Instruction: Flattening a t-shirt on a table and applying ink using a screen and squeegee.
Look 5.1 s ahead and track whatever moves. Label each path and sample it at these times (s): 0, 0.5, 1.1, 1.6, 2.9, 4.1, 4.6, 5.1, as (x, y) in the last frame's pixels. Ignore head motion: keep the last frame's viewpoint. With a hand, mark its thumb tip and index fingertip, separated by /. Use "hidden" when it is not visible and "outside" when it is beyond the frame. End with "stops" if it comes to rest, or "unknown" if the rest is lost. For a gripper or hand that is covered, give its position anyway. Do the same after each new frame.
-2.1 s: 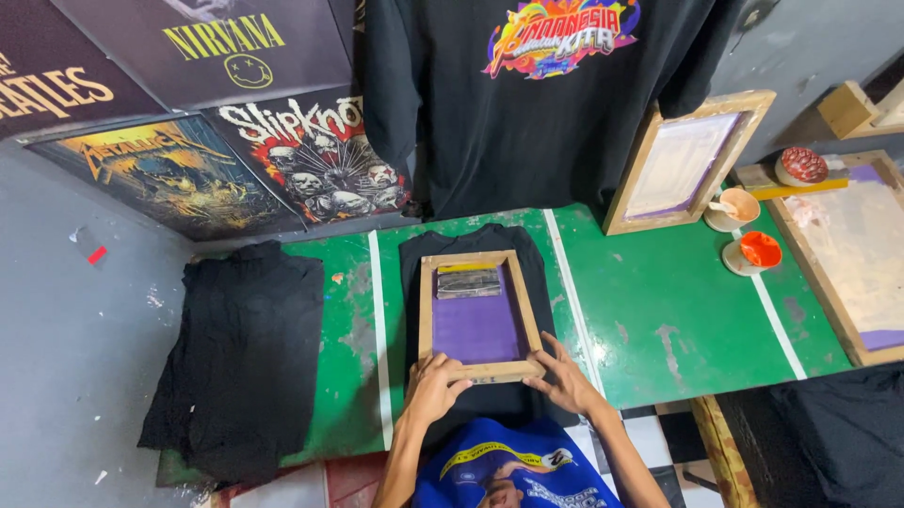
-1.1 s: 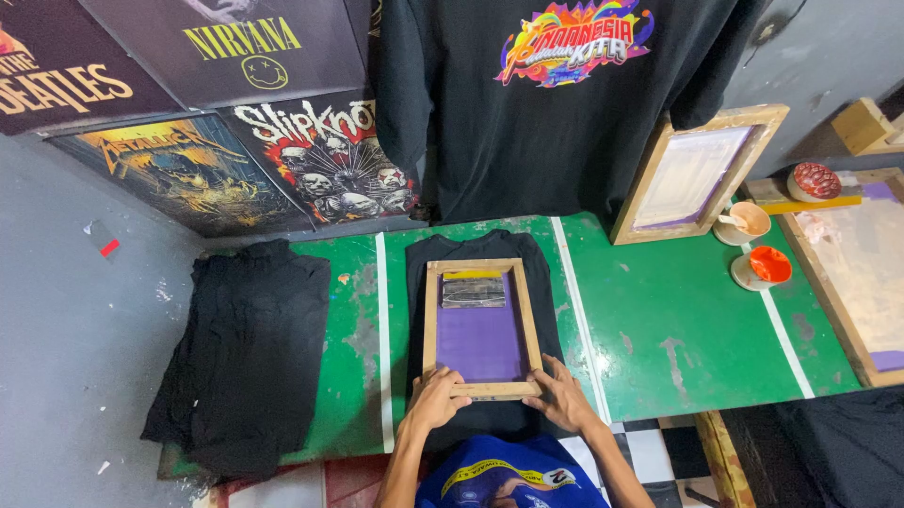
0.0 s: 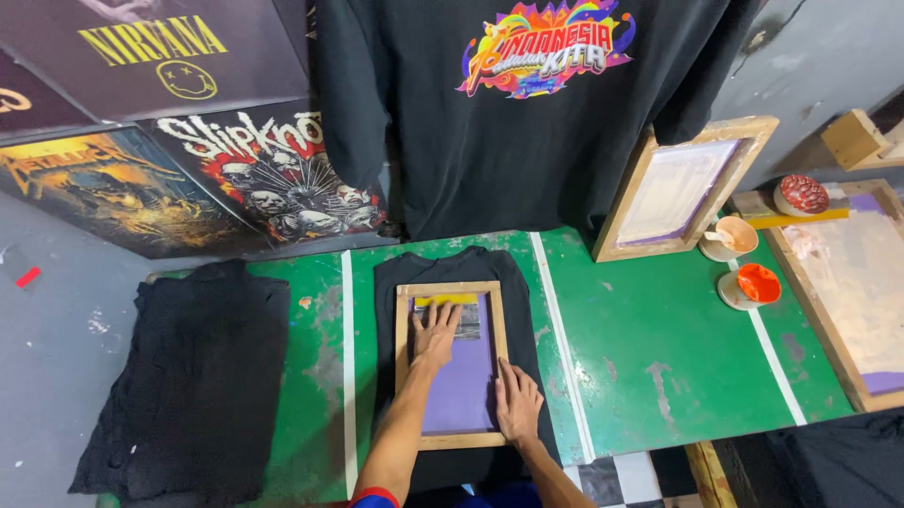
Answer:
squeegee with yellow blade: (448, 316) (444, 314) (445, 420) (449, 317) (446, 353) (444, 411) (447, 320) (446, 405)
left hand: (442, 349)/(460, 308) (448, 333)/(454, 302) (447, 437)/(457, 402) (449, 333)/(457, 306) (445, 372)/(454, 342) (444, 423)/(452, 390) (448, 343)/(453, 310) (446, 411)/(454, 381)

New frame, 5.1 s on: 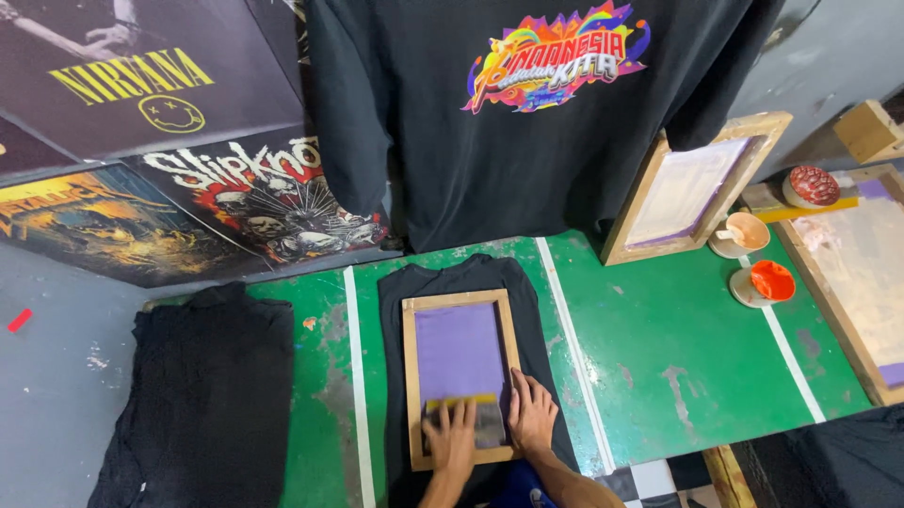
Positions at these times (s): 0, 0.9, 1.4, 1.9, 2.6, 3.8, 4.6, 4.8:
squeegee with yellow blade: (465, 421) (457, 335) (454, 340) (454, 340) (454, 340) (454, 340) (458, 332) (456, 330)
left hand: (464, 424)/(470, 393) (446, 358)/(460, 322) (477, 468)/(459, 432) (452, 475)/(449, 458) (448, 475)/(446, 453) (453, 451)/(454, 425) (450, 361)/(466, 322) (459, 353)/(465, 315)
right hand: (514, 392)/(515, 369) (516, 396)/(517, 372) (502, 460)/(511, 411) (523, 465)/(519, 444) (523, 467)/(521, 448) (509, 456)/(514, 410) (516, 392)/(516, 368) (520, 391)/(520, 368)

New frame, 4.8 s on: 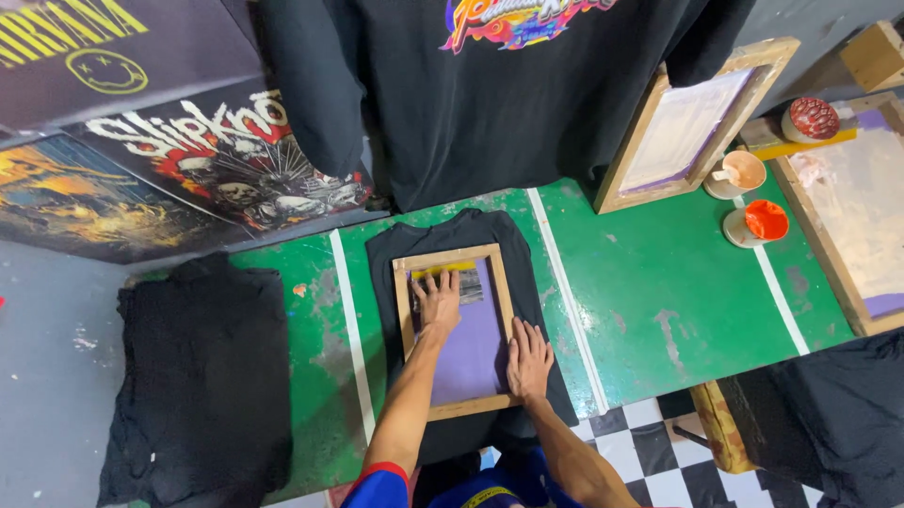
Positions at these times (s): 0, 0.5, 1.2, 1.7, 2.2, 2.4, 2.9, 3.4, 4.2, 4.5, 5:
squeegee with yellow blade: (446, 285) (448, 313) (453, 279) (463, 392) (450, 285) (449, 296) (451, 336) (447, 302) (445, 283) (451, 339) (449, 321)
left hand: (450, 307)/(454, 269) (453, 327)/(459, 301) (457, 292)/(462, 268) (465, 401)/(471, 371) (452, 299)/(456, 271) (453, 314)/(457, 288) (456, 355)/(461, 318) (451, 317)/(456, 291) (450, 294)/(453, 268) (456, 353)/(459, 323) (452, 338)/(456, 306)

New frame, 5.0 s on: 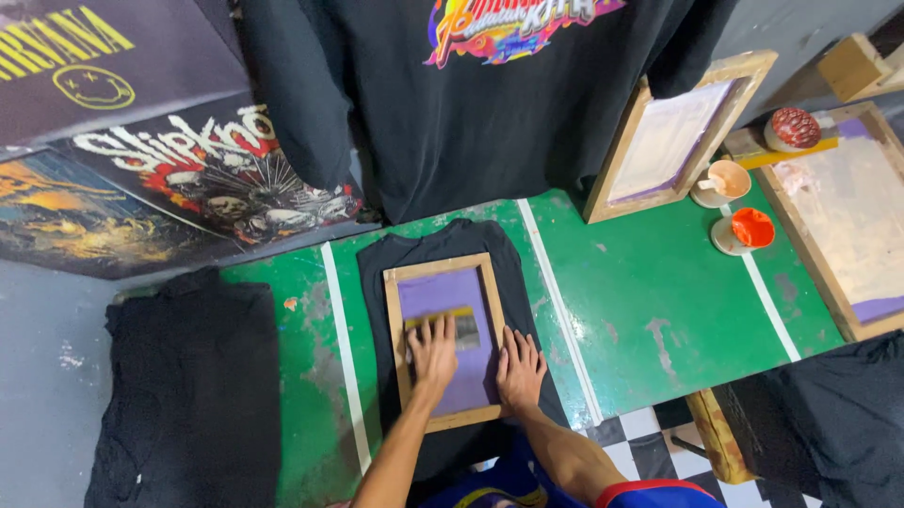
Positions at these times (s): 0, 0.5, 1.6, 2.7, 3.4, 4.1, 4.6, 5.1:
small wooden screen frame with purple mesh: (448, 340) (449, 334) (450, 350) (450, 357) (459, 350) (523, 360) (671, 334) (683, 311)
squeegee with yellow blade: (442, 330) (437, 295) (665, 255) stops
left hand: (447, 347)/(450, 314) (434, 316)/(445, 283) (443, 438)/(439, 419) (438, 439)/(435, 417) (421, 367)/(404, 359) (477, 387)/(456, 380) (615, 368)/(593, 367) (631, 342)/(613, 340)
right hand: (504, 347)/(507, 324) (502, 345)/(505, 321) (520, 416)/(514, 393) (513, 428)/(511, 407) (504, 359)/(521, 344) (571, 374)/(584, 361) (711, 349)/(716, 338) (720, 326)/(724, 317)

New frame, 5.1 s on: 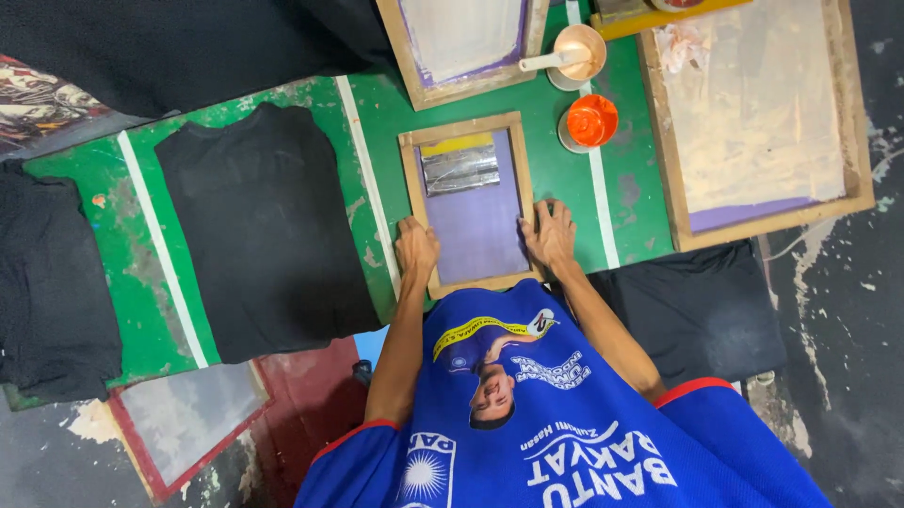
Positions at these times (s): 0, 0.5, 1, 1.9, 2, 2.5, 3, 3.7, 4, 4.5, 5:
small wooden screen frame with purple mesh: (470, 206) (467, 202) (447, 179) stops
black t-shirt: (264, 233) (264, 233) (264, 233) (290, 183) (279, 198) (383, 307) (580, 455) (650, 350) stops
left hand: (430, 228)/(416, 223) (420, 224)/(398, 222) (288, 218)/(275, 215) (237, 224)/(230, 224) (223, 227)/(216, 230) (303, 282)/(306, 271) (483, 344)/(481, 332) (611, 325)/(617, 308) (577, 320)/(589, 306) (468, 384)/(472, 354) (181, 437)/(177, 405)
right hand: (522, 221)/(535, 210) (505, 216)/(527, 199) (346, 217)/(368, 204) (360, 207)/(372, 210) (352, 210)/(359, 217) (443, 367)/(450, 355) outside (661, 419)/(669, 418) (610, 372)/(621, 355) (498, 404)/(494, 377) (255, 410)/(241, 391)

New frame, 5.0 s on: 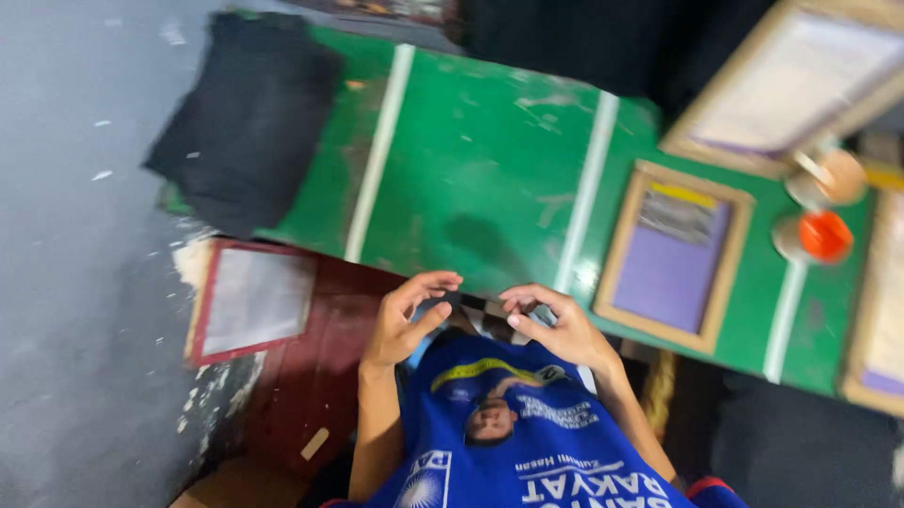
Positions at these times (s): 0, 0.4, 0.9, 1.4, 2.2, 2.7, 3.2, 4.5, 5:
black t-shirt: (247, 124) (247, 124) (247, 124) (236, 74) (288, 145) (382, 148) (517, 152) (519, 15) (502, 43)
left hand: (453, 312)/(456, 282) (266, 219)/(265, 199) (246, 168)/(248, 161) (240, 137)/(271, 161) (272, 143)/(285, 130) unknown
right hand: (511, 325)/(501, 302) (343, 213)/(335, 202) (269, 113)/(286, 126) (287, 119)/(296, 126) (296, 133)/(311, 139) (402, 136)/(405, 84) (460, 131)/(462, 93) outside (530, 32)/(539, 46)

